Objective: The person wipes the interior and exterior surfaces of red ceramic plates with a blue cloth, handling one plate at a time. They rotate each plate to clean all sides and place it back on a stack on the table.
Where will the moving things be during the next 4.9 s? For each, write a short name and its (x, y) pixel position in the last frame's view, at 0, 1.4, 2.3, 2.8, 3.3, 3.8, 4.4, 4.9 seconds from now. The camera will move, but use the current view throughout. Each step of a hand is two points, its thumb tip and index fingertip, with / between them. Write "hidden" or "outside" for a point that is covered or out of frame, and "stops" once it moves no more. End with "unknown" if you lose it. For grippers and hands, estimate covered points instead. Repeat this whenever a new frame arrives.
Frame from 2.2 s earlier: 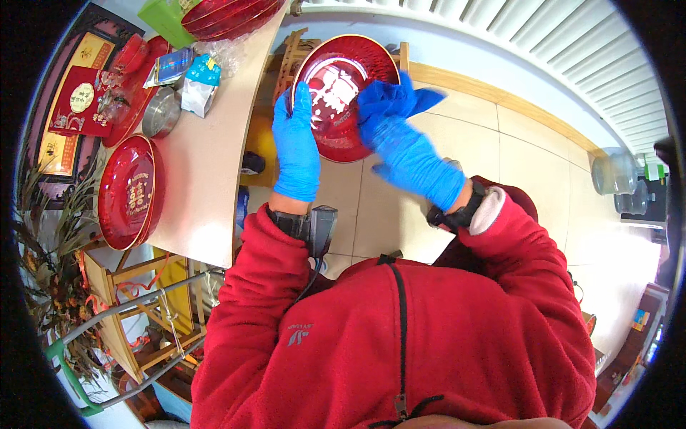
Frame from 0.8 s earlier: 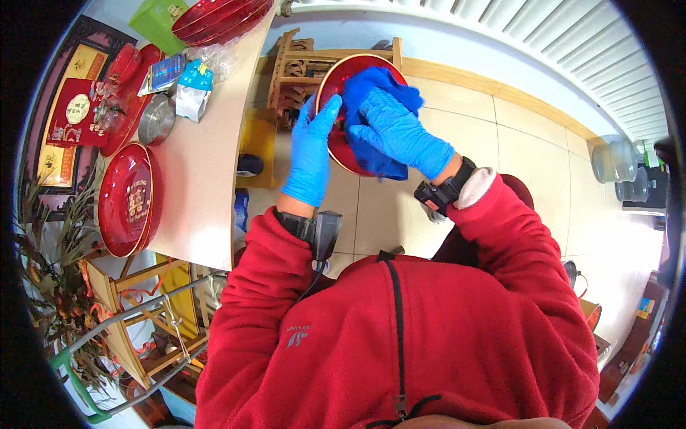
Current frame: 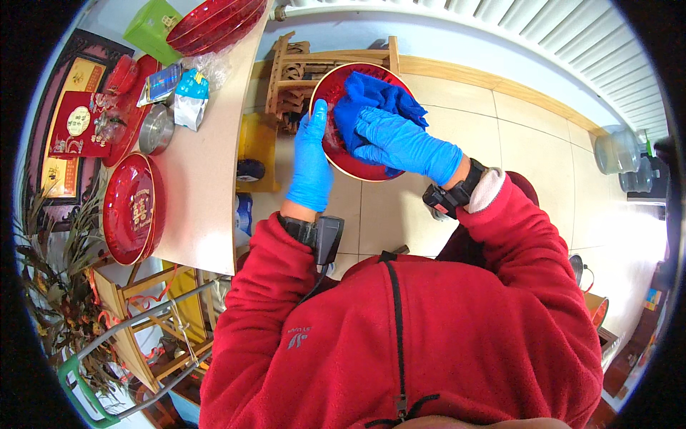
red plate with gold rim and lettering: (362, 121) (352, 78) (353, 82) (355, 83) (358, 84) (366, 108) (359, 110) (371, 120)
blue cleaning cloth: (375, 107) (368, 92) (369, 104) (379, 102) (381, 103) (392, 100) (378, 118) (361, 113)
left hand: (319, 107)/(328, 99) (353, 129)/(313, 86) (358, 119)/(307, 83) (341, 114)/(308, 80) (341, 110)/(312, 80) (343, 123)/(322, 92) (328, 111)/(315, 92) (335, 118)/(328, 101)
right hand: (362, 152)/(358, 134) (390, 98)/(392, 88) (391, 101)/(392, 95) (404, 91)/(407, 84) (404, 89)/(405, 84) (395, 98)/(393, 83) (380, 158)/(373, 150) (361, 158)/(356, 149)

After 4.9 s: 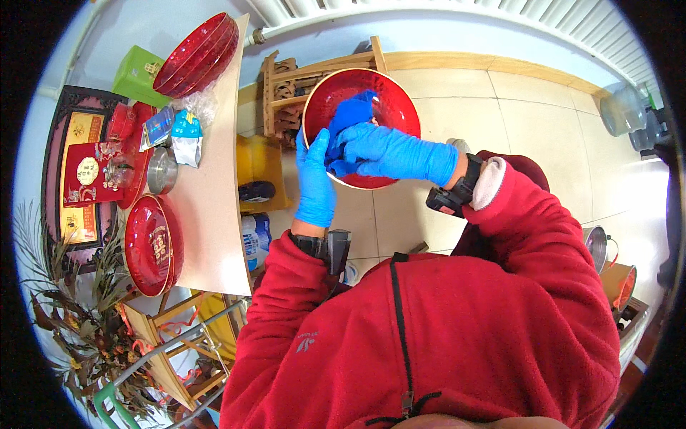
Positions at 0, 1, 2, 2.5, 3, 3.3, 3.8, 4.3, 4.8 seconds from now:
red plate with gold rim and lettering: (361, 128) (345, 115) (358, 123) (350, 108) (368, 71) (344, 79) (333, 127) (365, 146) (366, 138)
blue cleaning cloth: (349, 123) (358, 149) (359, 125) (395, 119) (422, 106) (406, 119) (391, 81) (352, 96) (367, 78)
left hand: (324, 133)/(317, 117) (307, 131)/(293, 113) (304, 130)/(308, 113) (327, 144)/(311, 98) (313, 124)/(319, 102) (288, 119)/(301, 94) (345, 139)/(334, 113) (368, 156)/(362, 127) (363, 161)/(358, 133)
right hand: (357, 167)/(350, 160) (345, 184)/(315, 166) (337, 167)/(320, 162) (391, 61)/(365, 76) (431, 51)/(407, 38) (415, 64)/(390, 59) (378, 86)/(369, 79) (347, 104)/(341, 90) (361, 90)/(352, 80)

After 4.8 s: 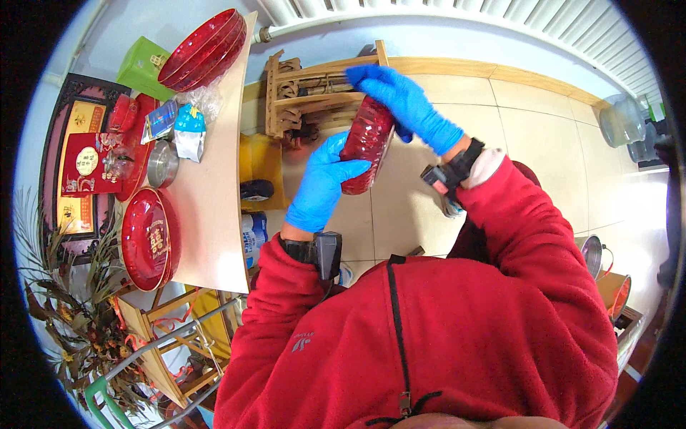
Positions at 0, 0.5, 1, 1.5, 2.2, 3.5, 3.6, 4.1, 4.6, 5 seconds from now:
red plate with gold rim and lettering: (369, 140) (378, 141) (367, 149) (356, 157) (361, 135) (358, 150) (366, 145) (360, 142) (368, 155) (360, 164)
blue cleaning cloth: (372, 82) (386, 82) (362, 109) (366, 102) (398, 79) (351, 94) (376, 87) (384, 80) (372, 91) (352, 124)
left hand: (365, 163)/(361, 135) (382, 171)/(375, 141) (373, 160)/(369, 132) (363, 161)/(354, 133) (352, 182)/(344, 139) (373, 169)/(365, 141) (372, 177)/(363, 150) (355, 174)/(349, 139) (372, 175)/(366, 141) (367, 184)/(363, 151)
right hand: (366, 93)/(357, 83) (371, 87)/(371, 75) (330, 149)/(323, 131) (340, 135)/(334, 112) (378, 71)/(367, 74) (349, 112)/(335, 96) (360, 87)/(350, 78) (376, 71)/(364, 72) (359, 102)/(354, 92) (343, 149)/(334, 122)

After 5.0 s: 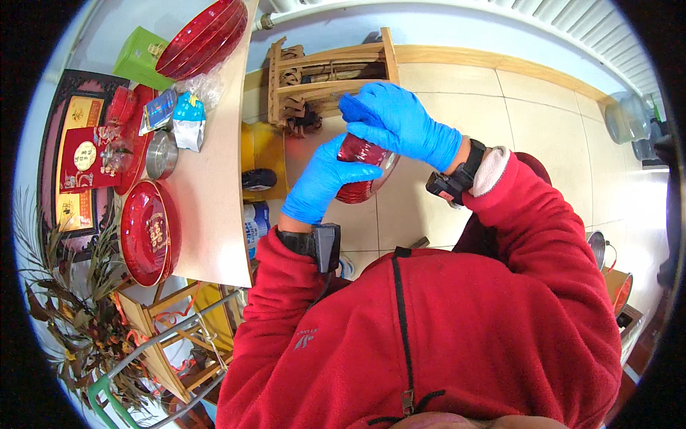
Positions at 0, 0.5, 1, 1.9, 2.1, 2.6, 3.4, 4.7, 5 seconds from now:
red plate with gold rim and lettering: (368, 152) (367, 146) (373, 143) (358, 155) (363, 136) (362, 126) (357, 165) (370, 148) (369, 137)
blue cleaning cloth: (359, 110) (378, 89) (389, 78) (367, 88) (374, 74) (389, 66) (365, 94) (364, 89) (376, 66)
left hand: (374, 174)/(370, 139) (355, 163)/(351, 122) (359, 180)/(357, 139) (384, 160)/(377, 133) (374, 153)/(364, 127) (365, 155)/(354, 122) (384, 156)/(375, 121) (383, 166)/(380, 145) (368, 165)/(364, 136)
right hand: (350, 136)/(340, 109) (374, 115)/(369, 76) (381, 73)/(371, 79) (349, 118)/(342, 95) (360, 90)/(347, 74) (387, 58)/(369, 55) (338, 148)/(326, 126) (355, 102)/(349, 88) (367, 76)/(355, 70)

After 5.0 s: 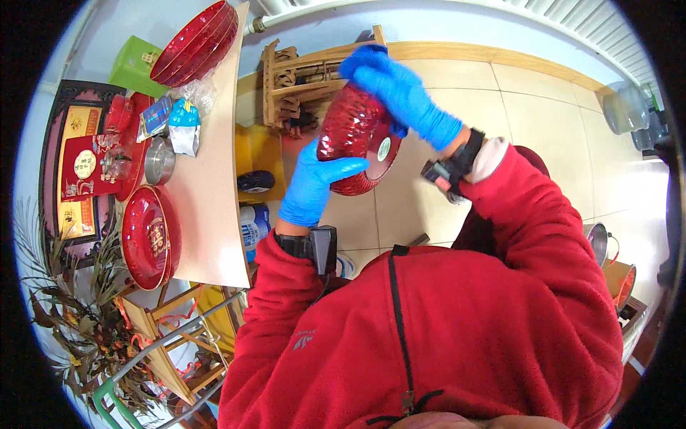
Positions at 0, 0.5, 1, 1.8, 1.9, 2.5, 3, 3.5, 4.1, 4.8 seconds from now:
red plate with gold rim and lettering: (361, 135) (353, 128) (333, 123) (338, 126) (349, 136) (365, 125) (372, 114) (355, 131) (365, 169) (332, 150)
blue cleaning cloth: (366, 64) (369, 60) (348, 112) (344, 106) (336, 87) (408, 67) (414, 59) (407, 73) (371, 86) (385, 92)
left hand: (361, 163)/(356, 135) (341, 151)/(337, 119) (298, 122)/(314, 105) (296, 121)/(319, 103) (309, 121)/(331, 106) (351, 168)/(350, 134) (357, 154)/(346, 121) (290, 114)/(303, 114) (360, 132)/(353, 118) (306, 118)/(302, 112)
right hand: (356, 75)/(345, 70) (368, 65)/(355, 56) (326, 159)/(321, 104) (324, 150)/(310, 106) (326, 113)/(321, 74) (388, 52)/(374, 52) (396, 43)/(385, 39) (413, 33)/(387, 46) (394, 54)/(361, 53) (399, 61)/(382, 61)

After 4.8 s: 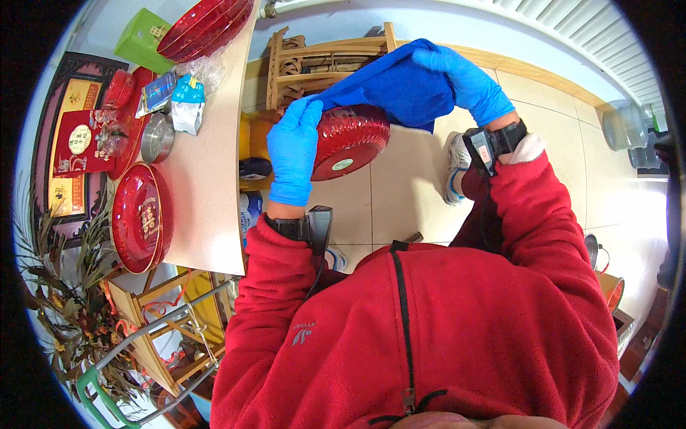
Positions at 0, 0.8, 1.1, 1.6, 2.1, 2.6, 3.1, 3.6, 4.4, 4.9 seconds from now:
red plate with gold rim and lettering: (338, 139) (346, 126) (347, 125) (355, 128) (349, 131) (349, 133) (350, 133) (350, 136) (357, 123) (355, 123)
blue cleaning cloth: (397, 86) (437, 88) (386, 137) (392, 124) (387, 130) (384, 131) (386, 131) (376, 141) (397, 127) (395, 126)
left hand: (314, 104)/(310, 99) (304, 97)/(313, 94) (291, 98)/(303, 96) (306, 100)/(315, 99) (313, 102)/(319, 98) (318, 104)/(320, 99) (314, 105)/(316, 99) (316, 105)/(318, 98) (301, 99)/(307, 96) (304, 100)/(309, 112)
right hand: (415, 56)/(397, 55) (441, 77)/(412, 52) (388, 113)/(352, 72) (383, 96)/(370, 76) (389, 101)/(374, 74) (380, 102)/(368, 80) (385, 111)/(366, 88) (383, 113)/(365, 90) (403, 85)/(389, 64) (401, 86)/(384, 74)

